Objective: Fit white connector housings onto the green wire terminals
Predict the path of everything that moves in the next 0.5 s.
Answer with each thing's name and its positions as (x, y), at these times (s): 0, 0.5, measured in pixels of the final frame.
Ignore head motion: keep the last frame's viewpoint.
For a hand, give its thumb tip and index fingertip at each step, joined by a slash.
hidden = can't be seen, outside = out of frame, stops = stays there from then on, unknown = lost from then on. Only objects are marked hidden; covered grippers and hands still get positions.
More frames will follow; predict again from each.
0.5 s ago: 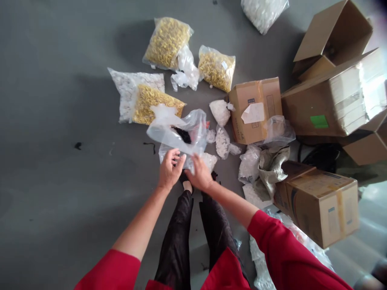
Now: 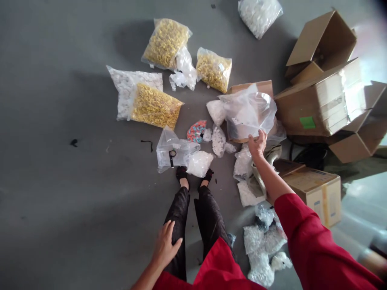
large clear plastic bag: (249, 113) (252, 140)
right hand: (251, 135)/(258, 128) (247, 173)/(249, 164)

